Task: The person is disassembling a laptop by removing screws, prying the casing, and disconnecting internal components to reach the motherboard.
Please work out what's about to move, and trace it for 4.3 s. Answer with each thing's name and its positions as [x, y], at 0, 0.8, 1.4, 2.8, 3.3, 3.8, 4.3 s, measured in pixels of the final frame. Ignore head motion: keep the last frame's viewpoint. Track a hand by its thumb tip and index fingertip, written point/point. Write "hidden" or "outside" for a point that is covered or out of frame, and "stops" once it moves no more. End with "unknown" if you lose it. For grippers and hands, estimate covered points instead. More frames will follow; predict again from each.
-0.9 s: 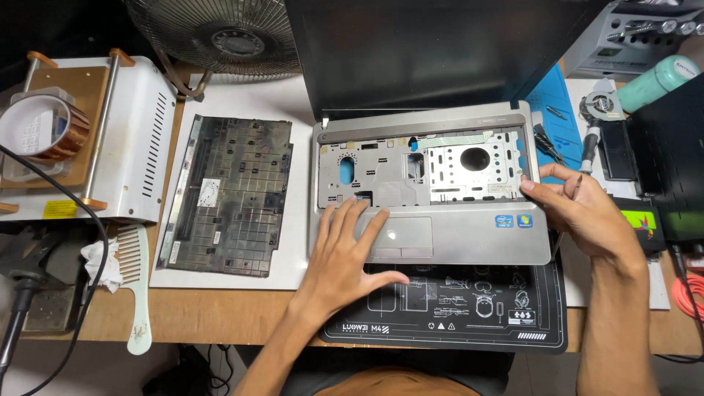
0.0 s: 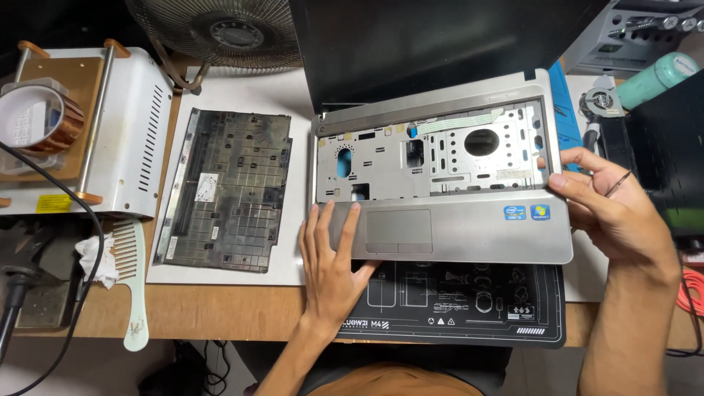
silver laptop palmrest cover: [438, 176] [434, 176] [442, 209] [249, 227] [238, 211] [237, 195] [233, 190]
open laptop with black screen: [431, 110] [430, 107] [419, 124] stops
left hand: [379, 258]/[355, 207] [313, 249]/[341, 200] [312, 266]/[319, 249] [190, 293]/[192, 276] [179, 271]/[174, 252] [172, 250]/[168, 241] [164, 234]/[156, 232]
right hand: [552, 178]/[547, 172] [557, 181]/[548, 167] [603, 201]/[572, 168] [325, 270]/[326, 257] [304, 265]/[313, 224] [310, 263]/[308, 218] [298, 268]/[301, 219]

